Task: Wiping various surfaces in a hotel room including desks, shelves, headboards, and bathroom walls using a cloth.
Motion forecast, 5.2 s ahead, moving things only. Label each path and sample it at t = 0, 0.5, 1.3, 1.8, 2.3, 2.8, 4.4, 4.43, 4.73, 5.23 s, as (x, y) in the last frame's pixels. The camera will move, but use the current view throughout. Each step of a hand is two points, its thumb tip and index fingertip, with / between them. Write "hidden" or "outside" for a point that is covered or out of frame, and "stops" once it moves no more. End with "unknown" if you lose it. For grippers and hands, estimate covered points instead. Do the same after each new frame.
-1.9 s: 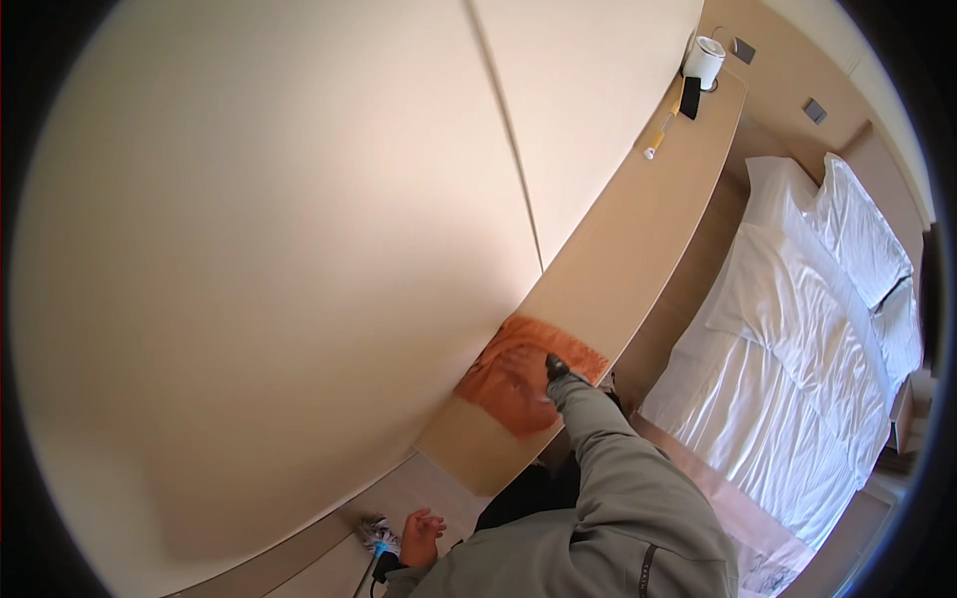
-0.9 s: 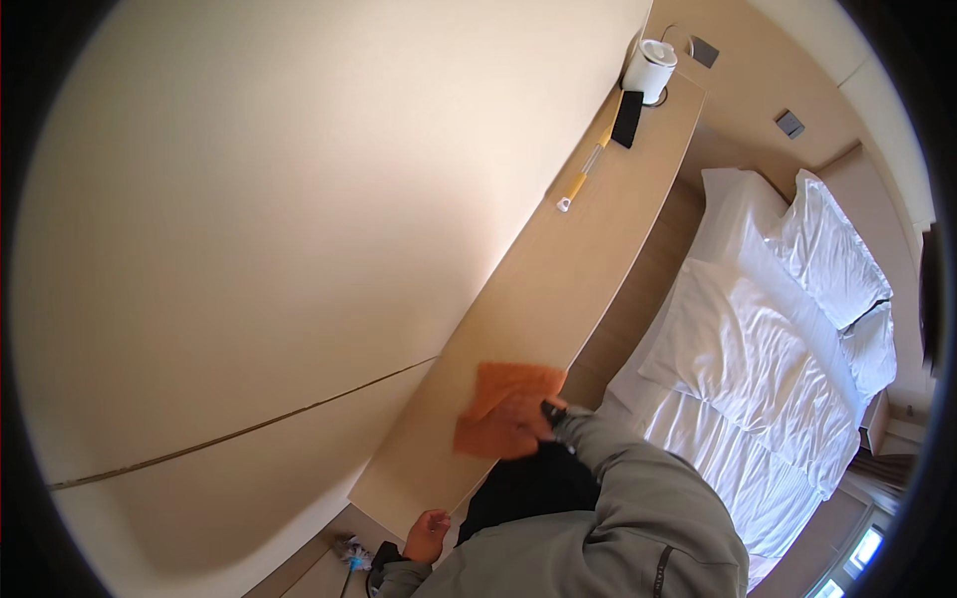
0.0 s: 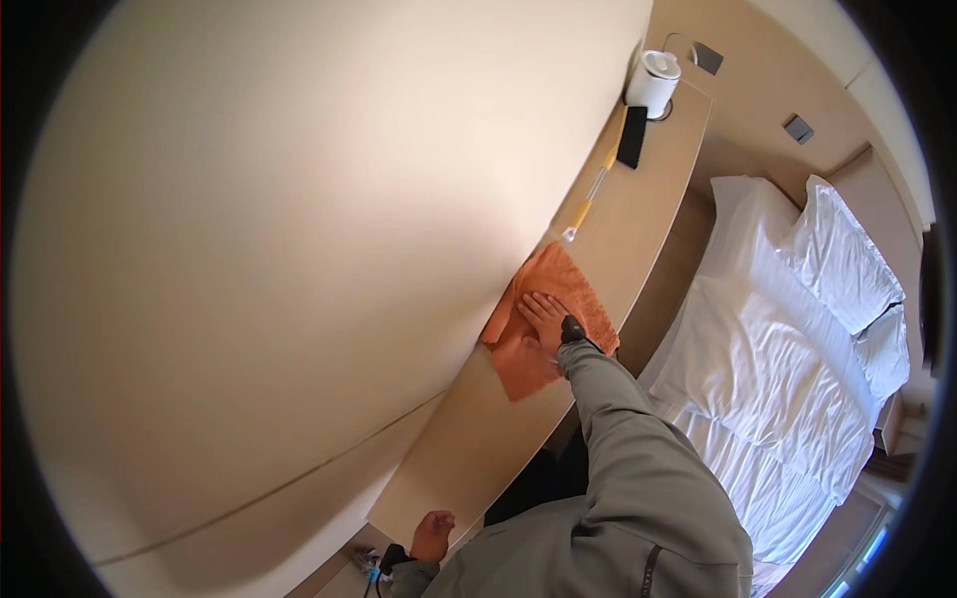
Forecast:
orange cloth: (544, 314) (597, 284) (635, 172) (571, 336) (656, 187) (677, 121) (661, 81) (661, 78) (695, 30) (725, 113)
black hand brush with yellow handle: (618, 152) (618, 152) (604, 186) (603, 189) (624, 157) (618, 169) (632, 145) stops
left hand: (450, 518)/(448, 514) (553, 307)/(538, 287) (563, 341)/(548, 350) (556, 341)/(538, 349) (578, 269)/(556, 266) (576, 281)/(548, 272) (626, 265)/(608, 267) (625, 265)/(607, 266) (619, 245)/(603, 245) (643, 224)/(627, 221)
right hand: (526, 345)/(519, 310) (604, 312)/(598, 276) (603, 184)/(607, 157) (576, 338)/(560, 304) (649, 206)/(660, 177) (667, 119)/(662, 104) (657, 87)/(653, 83) (658, 85)/(654, 81) (702, 44)/(698, 37) (705, 120)/(705, 112)

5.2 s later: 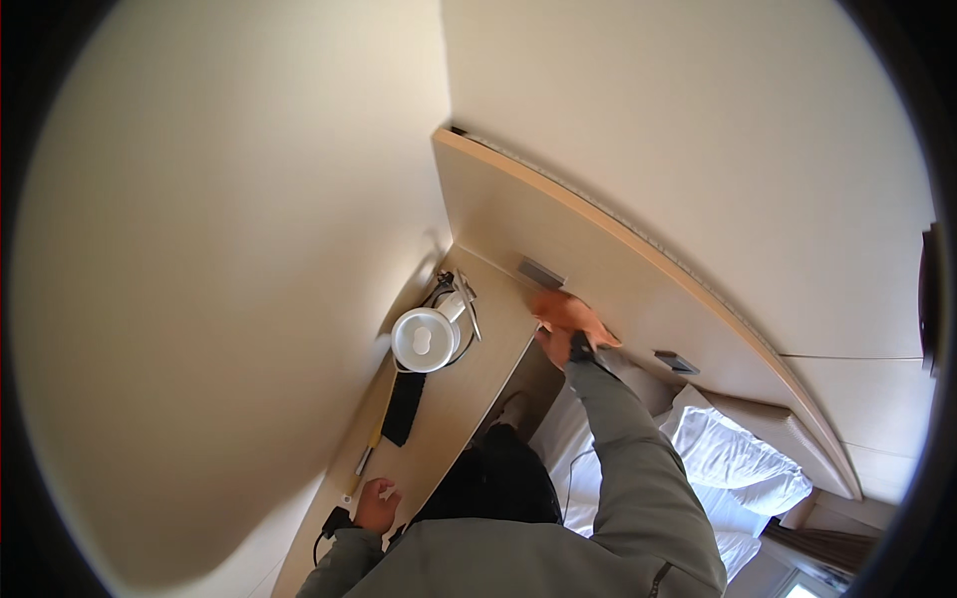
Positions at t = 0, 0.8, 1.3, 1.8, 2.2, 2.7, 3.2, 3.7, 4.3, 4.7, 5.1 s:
orange cloth: (573, 314) (575, 283) (643, 350) (715, 404) (685, 400) (553, 339) (671, 388) (664, 357) (640, 283) (573, 142) (505, 176)
left hand: (400, 494)/(390, 483) (428, 474)/(419, 465) (440, 456)/(434, 451) (466, 445)/(461, 440) (440, 462)/(436, 456) (424, 470)/(418, 465) (439, 468)/(436, 464) (465, 460)/(461, 451) (446, 438)/(445, 429) (406, 450)/(402, 442) (400, 473)/(397, 466)
right hand: (535, 330)/(542, 313) (548, 301)/(549, 287) (624, 351)/(626, 337) (711, 365)/(721, 360) (675, 375)/(685, 374) (517, 326)/(526, 314) (649, 393)/(660, 391) (767, 390)/(769, 384) (830, 306)/(832, 294) (551, 102)/(542, 112) (473, 176)/(470, 174)

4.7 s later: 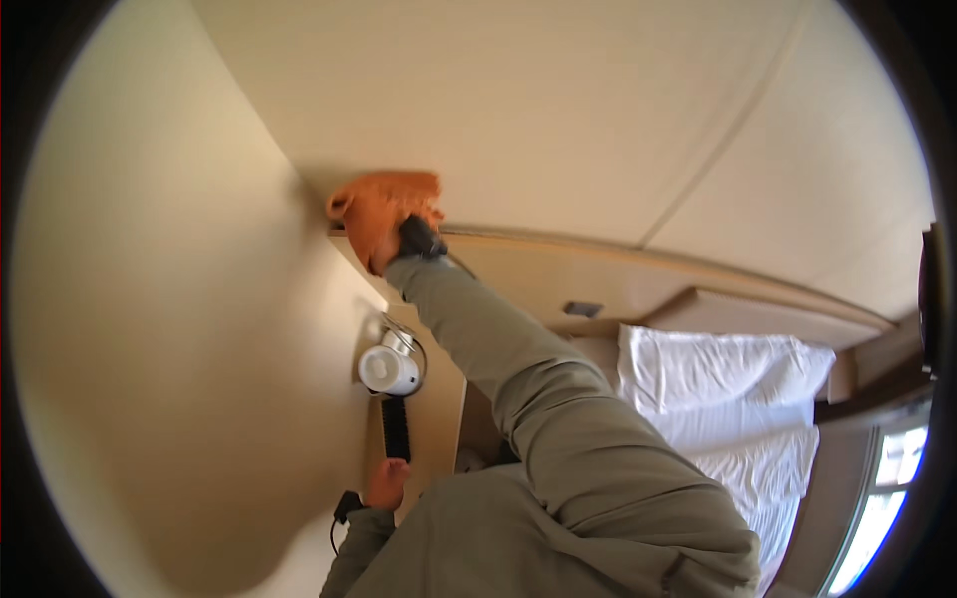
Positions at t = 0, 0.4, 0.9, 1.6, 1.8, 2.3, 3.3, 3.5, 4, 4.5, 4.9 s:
orange cloth: (383, 206) (371, 242) (664, 273) (808, 304) (811, 308) (797, 306) (554, 236) (479, 232) (367, 225) (290, 436) outside
left hand: (405, 469)/(402, 466) (406, 488)/(403, 485) (484, 358)/(479, 356) (611, 358)/(610, 352) (602, 364)/(601, 357) (555, 383)/(551, 374) (439, 501)/(435, 493) (425, 511)/(423, 504) (416, 517)/(414, 513) (431, 573)/(431, 568) outside
right hand: (360, 192)/(360, 200) (350, 250)/(351, 250) (649, 275)/(651, 267) (793, 297)/(794, 301) (798, 305)/(800, 308) (790, 292)/(786, 306) (531, 258)/(548, 243) (461, 262)/(466, 234) (355, 247)/(361, 248) (295, 450)/(287, 425) outside

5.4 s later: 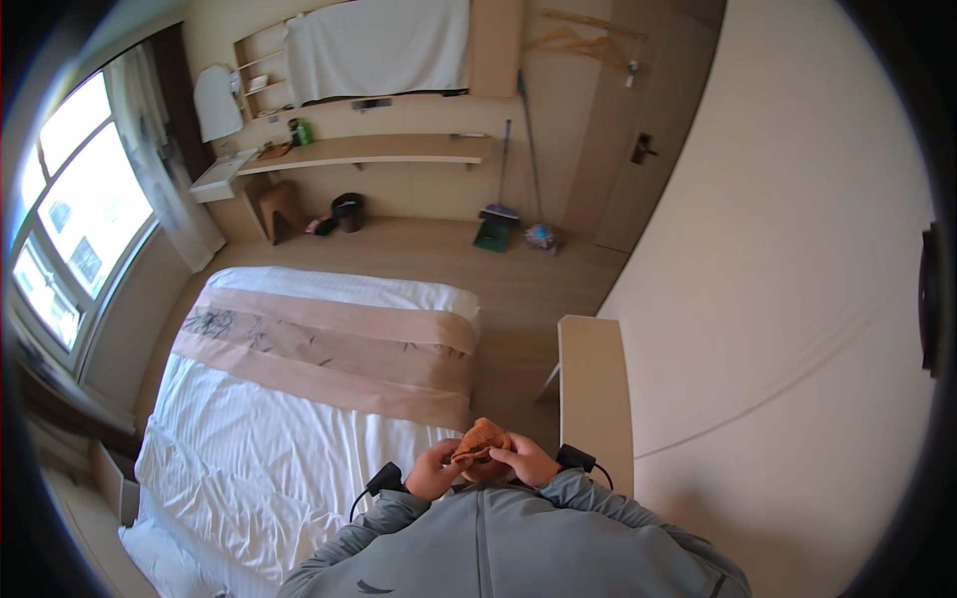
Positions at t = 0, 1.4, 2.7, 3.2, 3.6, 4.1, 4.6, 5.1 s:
orange cloth: (480, 446) (451, 287) (554, 166) (627, 163) (691, 183) (736, 222) (752, 248) (745, 250)
black-framed ribbed glass door: hidden hidden (786, 191) (786, 191) (786, 191) (786, 191) (772, 194) (761, 194)
left hand: (468, 461)/(470, 445) (443, 295)/(446, 296) (545, 162)/(550, 166) (629, 159)/(631, 167) (694, 181)/(708, 183) (732, 218)/(737, 230) (755, 248)/(752, 255) (756, 256)/(745, 260)
right hand: (492, 451)/(485, 443) (459, 282)/(446, 273) (572, 166)/(574, 169) (646, 157)/(645, 160) (707, 198)/(705, 203) (748, 216)/(753, 221) (758, 238)/(766, 238) (759, 237)/(761, 240)

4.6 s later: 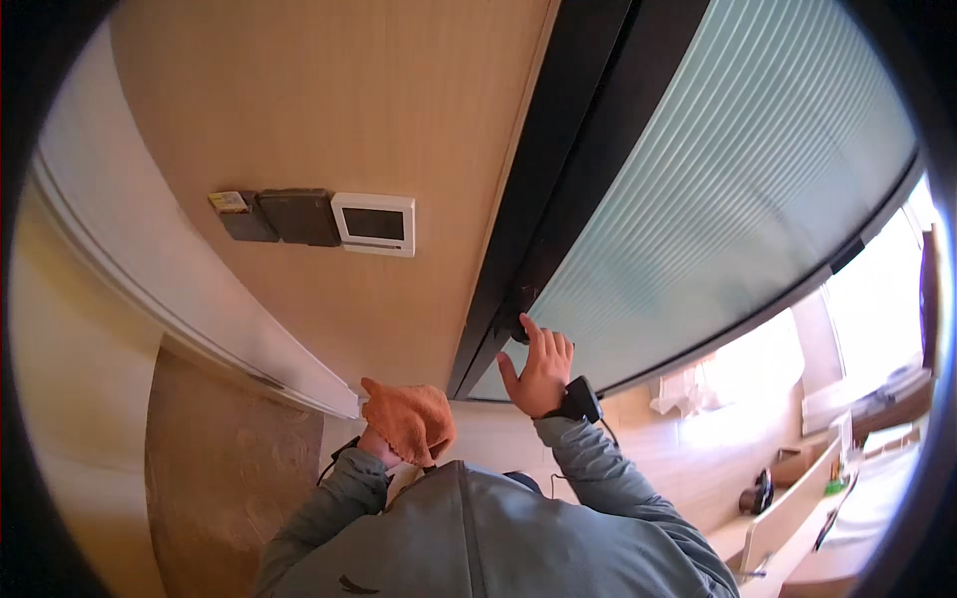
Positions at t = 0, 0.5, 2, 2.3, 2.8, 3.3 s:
orange cloth: (408, 419) (427, 421) (442, 435) (487, 435) (498, 435) (518, 395)
black-framed ribbed glass door: (703, 224) (699, 259) (804, 396) (765, 481) (757, 486) (768, 459)
left hand: (408, 409)/(422, 399) (410, 392)/(437, 398) (432, 422)/(461, 431) (481, 407)/(497, 417) (500, 416)/(510, 423) (513, 377)/(522, 378)
right hand: (504, 356)/(524, 317) (507, 353)/(527, 327) (543, 514)/(564, 495) (591, 583)/(596, 573) (621, 552)/(657, 547) (664, 446)/(676, 440)

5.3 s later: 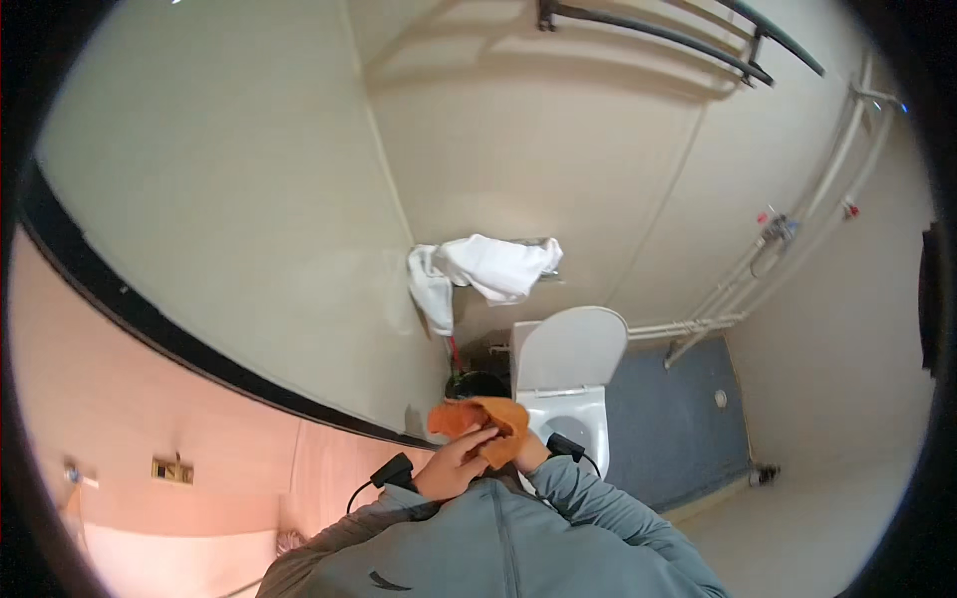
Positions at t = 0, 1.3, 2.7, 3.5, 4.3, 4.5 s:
orange cloth: (484, 423) (348, 39) (361, 217) (408, 245) (414, 29) (499, 17)
left hand: (486, 462)/(493, 439) (214, 509)/(170, 438) (253, 499)/(225, 451) (372, 477)/(365, 441) (400, 395)/(441, 377) (468, 403)/(487, 377)
right hand: (485, 434)/(477, 413) (333, 24)/(340, 16) (341, 232)/(336, 224) (384, 246)/(378, 250) (405, 40)/(399, 31) (458, 31)/(461, 21)

